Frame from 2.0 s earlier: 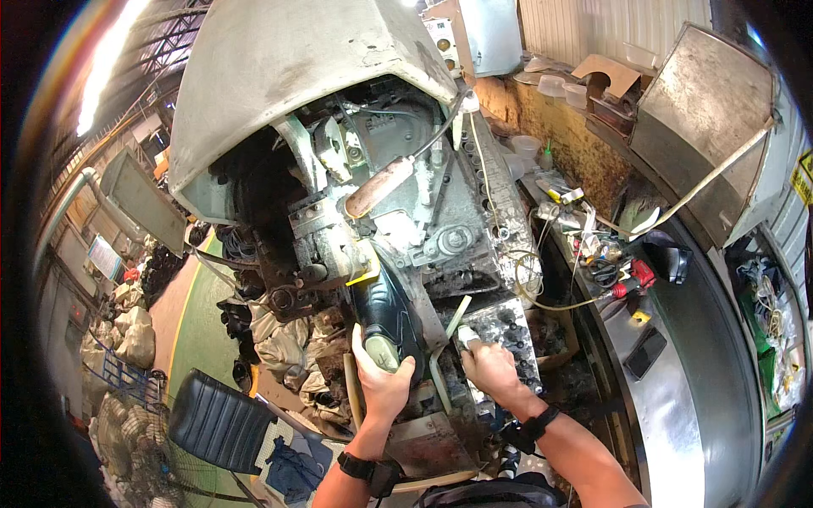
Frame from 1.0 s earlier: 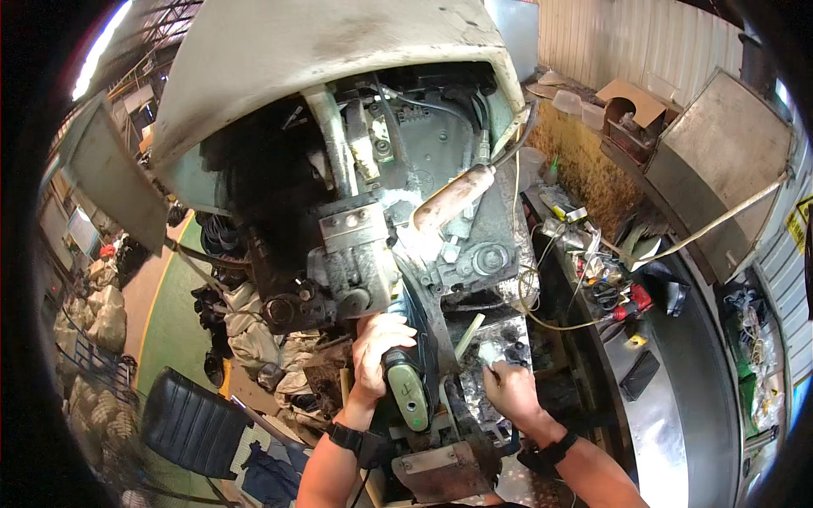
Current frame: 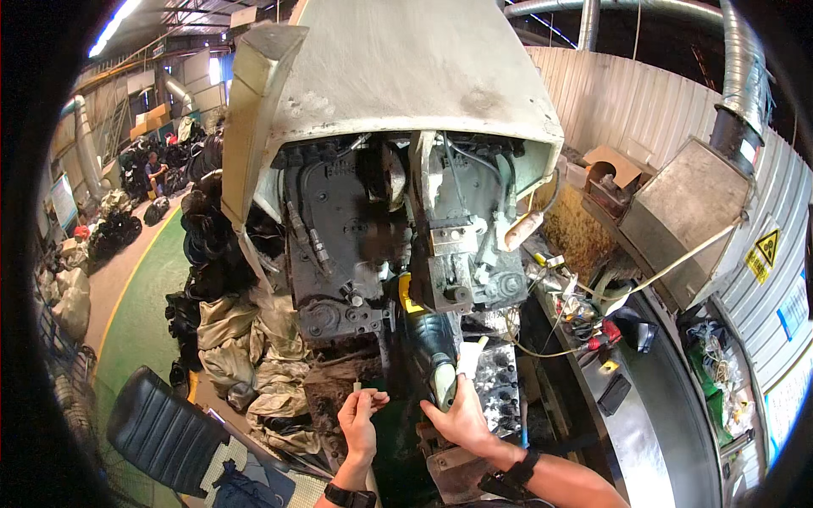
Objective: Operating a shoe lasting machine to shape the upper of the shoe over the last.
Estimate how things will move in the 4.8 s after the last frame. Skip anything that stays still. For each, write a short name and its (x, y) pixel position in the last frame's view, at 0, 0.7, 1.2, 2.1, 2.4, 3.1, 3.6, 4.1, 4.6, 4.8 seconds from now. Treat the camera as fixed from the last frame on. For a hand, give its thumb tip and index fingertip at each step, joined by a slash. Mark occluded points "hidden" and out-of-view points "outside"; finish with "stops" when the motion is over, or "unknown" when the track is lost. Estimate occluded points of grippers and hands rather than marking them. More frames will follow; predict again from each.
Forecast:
black leather shoe on a green last: (432, 349) (476, 425) (619, 444) (713, 499) stops
black leather shoe upper: (639, 334) (639, 334) (639, 334) (639, 334) (639, 334) (638, 463) (633, 471) (649, 483) (657, 497) (606, 492)
green shoe last: hidden hidden (633, 314) (633, 314) (633, 314) (633, 314) (645, 321) (672, 419) (677, 445) (680, 427)
left hand: (361, 393)/(374, 392) (459, 392)/(446, 369) (587, 402)/(589, 401) (587, 447)/(584, 441) (633, 401)/(632, 394) (651, 349)/(651, 336) (626, 338)/(629, 313) (645, 455)/(654, 458) (670, 459)/(663, 465) (673, 427)/(666, 443)
right hand: (422, 404)/(454, 375) (499, 498)/(540, 444) (623, 479)/(645, 456) (598, 462)/(608, 449) (608, 502)/(621, 485) (654, 488)/(648, 495) (649, 491)/(645, 494) (668, 497)/(667, 495) outside outside/(656, 506)

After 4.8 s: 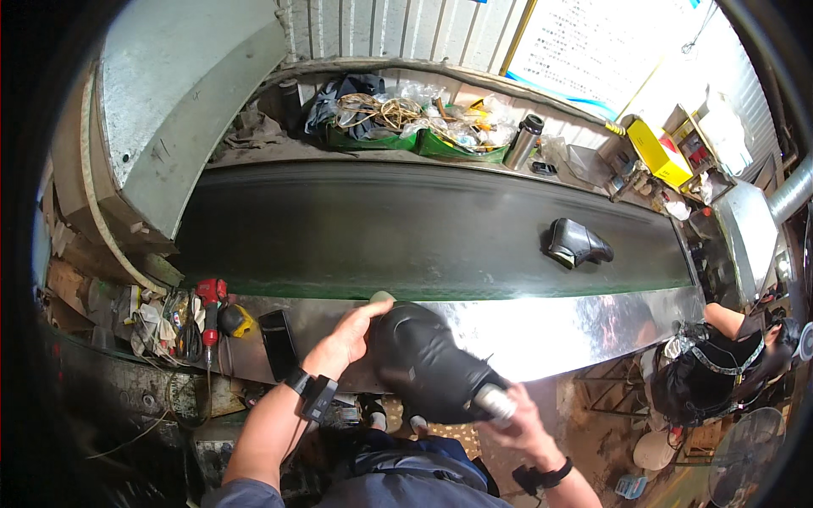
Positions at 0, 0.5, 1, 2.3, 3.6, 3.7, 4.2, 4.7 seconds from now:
black leather shoe upper: (429, 363) (408, 351) (403, 375) (257, 498) (233, 490) (234, 490) stops
green shoe last: (384, 304) (430, 374) (438, 395) outside outside outside stops
left hand: (383, 292)/(403, 309) (376, 292)/(371, 300) (392, 324)/(366, 321) unknown
right hand: (481, 421)/(485, 407) (424, 412)/(467, 356) (439, 425)/(449, 384) outside outside outside outside outside

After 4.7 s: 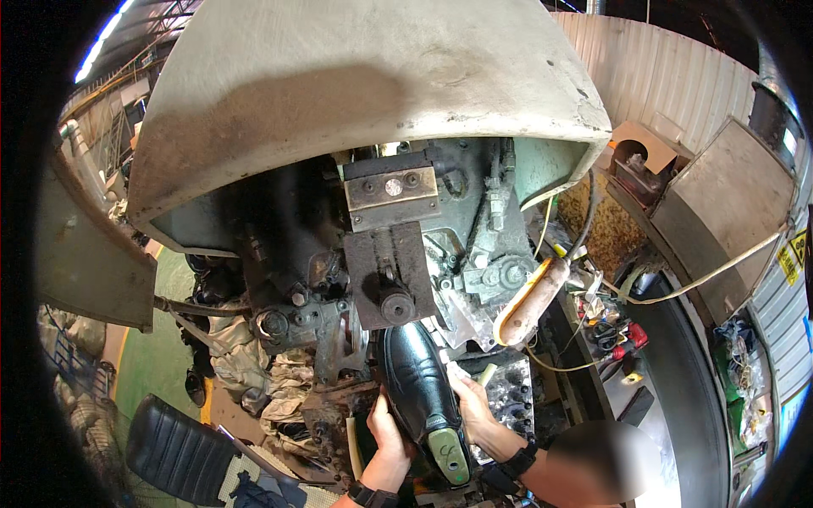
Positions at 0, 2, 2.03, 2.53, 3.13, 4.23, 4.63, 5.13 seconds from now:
green shoe last: (446, 452) (449, 437) (449, 438) (443, 444) (442, 433) (418, 422) (418, 426) (427, 442)
left hand: (384, 386)/(403, 382) (387, 386)/(417, 375) (386, 388)/(418, 375) (386, 397)/(408, 382) (392, 403)/(383, 383) (450, 432)/(388, 401) (452, 434)/(390, 404) (425, 401)/(384, 381)
right hand: (450, 371)/(439, 371) (465, 388)/(450, 377) (467, 387)/(448, 376) (450, 374)/(431, 372) (461, 386)/(473, 367) (499, 416)/(494, 415) (490, 421)/(496, 424) (491, 423)/(499, 426)

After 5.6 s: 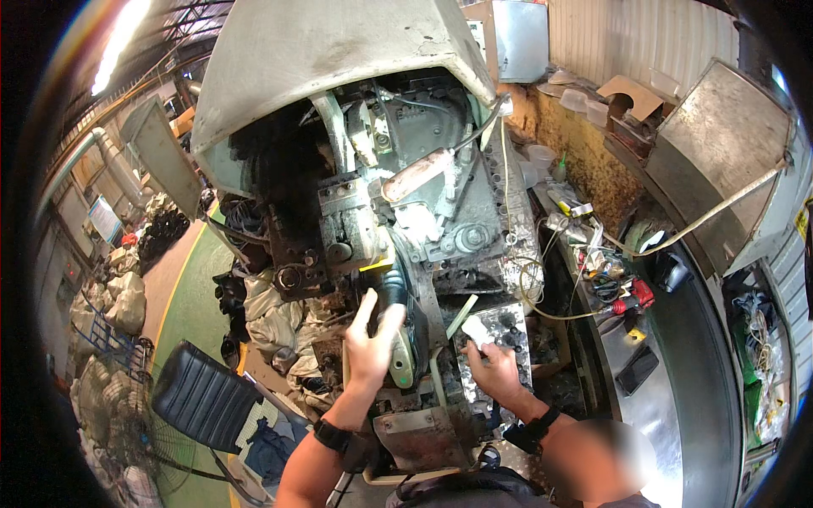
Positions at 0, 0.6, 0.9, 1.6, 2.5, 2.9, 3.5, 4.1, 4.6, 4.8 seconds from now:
black leather shoe upper: (395, 302) (404, 304) (403, 313) (389, 299) (561, 457) (689, 497) hidden hidden hidden hidden
green shoe last: (400, 357) (399, 357) (399, 353) (405, 343) (575, 507) outside hidden hidden hidden hidden
black leather shoe upper: (672, 271) (672, 271) (672, 271) (672, 271) (672, 271) (672, 271) (672, 271) (673, 297) (665, 441) (661, 451)
green shoe last: hidden hidden hidden hidden (665, 263) (665, 263) (665, 263) (665, 263) (660, 272) (643, 271)
left hand: (396, 316)/(381, 297) (404, 315)/(413, 316) (403, 302)/(413, 309) (327, 328)/(344, 342) (541, 389)/(542, 379) (590, 444)/(590, 436) (598, 417)/(594, 412) (675, 306)/(682, 286) (668, 294)/(672, 273) (637, 281)/(636, 249)
right hand: (468, 350)/(474, 353) (472, 354)/(474, 349) (474, 347)/(475, 347) (390, 364)/(419, 336) outside/(600, 479) outside (613, 449)/(625, 435) outside (674, 464)/(670, 469) (662, 480)/(663, 485)

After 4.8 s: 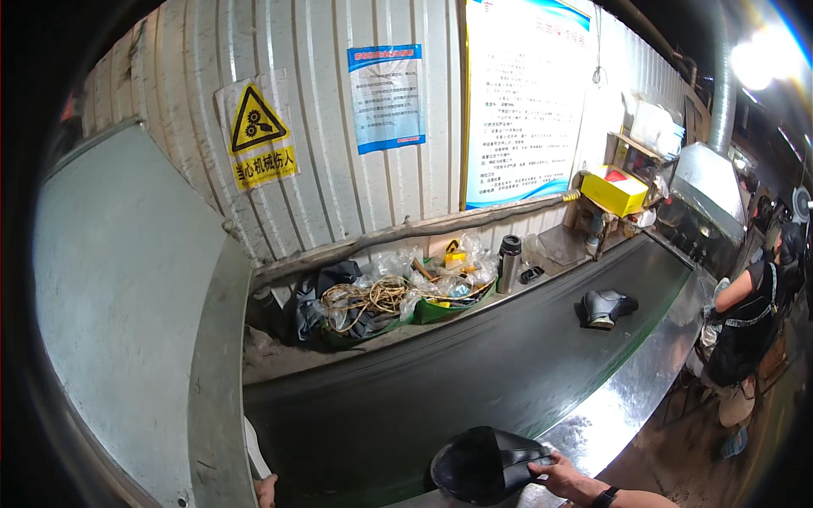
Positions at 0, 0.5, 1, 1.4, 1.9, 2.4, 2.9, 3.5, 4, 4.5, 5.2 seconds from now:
black leather shoe upper: (488, 465) (517, 457) (537, 448) (521, 499) (500, 495) (522, 505) outside outside hidden hidden hidden
green shoe last: (257, 457) (333, 475) (496, 503) (458, 489) outside outside outside hidden hidden hidden hidden
left hand: (269, 475)/(231, 466) (348, 503)/(335, 479) outside (464, 483)/(468, 480) (436, 477)/(433, 482) (496, 483)/(454, 491) (474, 500)/(463, 505) unknown
right hand: (531, 466)/(535, 453) (570, 457)/(560, 451) (591, 440)/(573, 446) outside/(582, 491) outside/(550, 481) outside/(558, 506) outside/(559, 500) outside unknown

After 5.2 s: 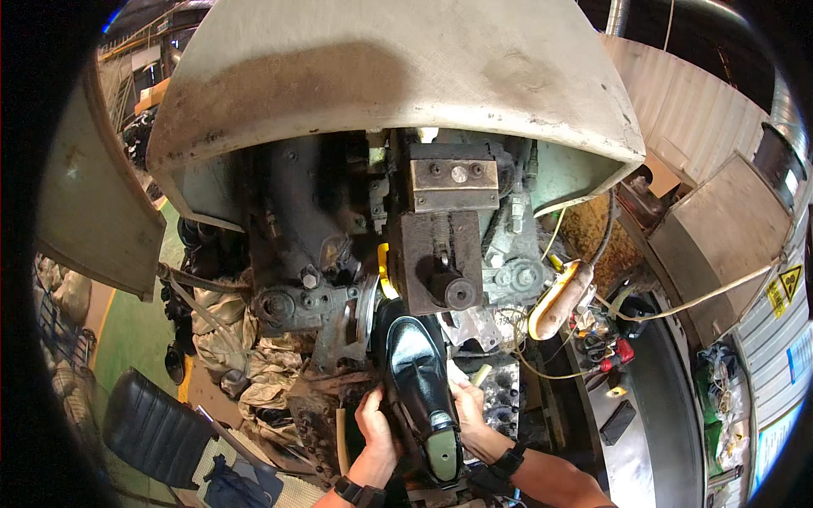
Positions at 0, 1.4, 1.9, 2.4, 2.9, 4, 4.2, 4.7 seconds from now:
green shoe last: (442, 452) (436, 453) (436, 453) (436, 453) (433, 446) (431, 440) (431, 440) (418, 425)
left hand: (380, 388)/(393, 384) (309, 450)/(322, 458) (304, 448)/(311, 451) (287, 414)/(286, 403) (411, 433)/(404, 379) (315, 408)/(306, 391) (383, 422)/(368, 390) (444, 440)/(384, 405)
right hand: (444, 376)/(438, 373) (537, 451)/(538, 452) (526, 415)/(537, 407) (514, 388)/(519, 376) (455, 384)/(434, 378) (521, 414)/(521, 411) (500, 417)/(504, 416) (480, 431)/(487, 424)

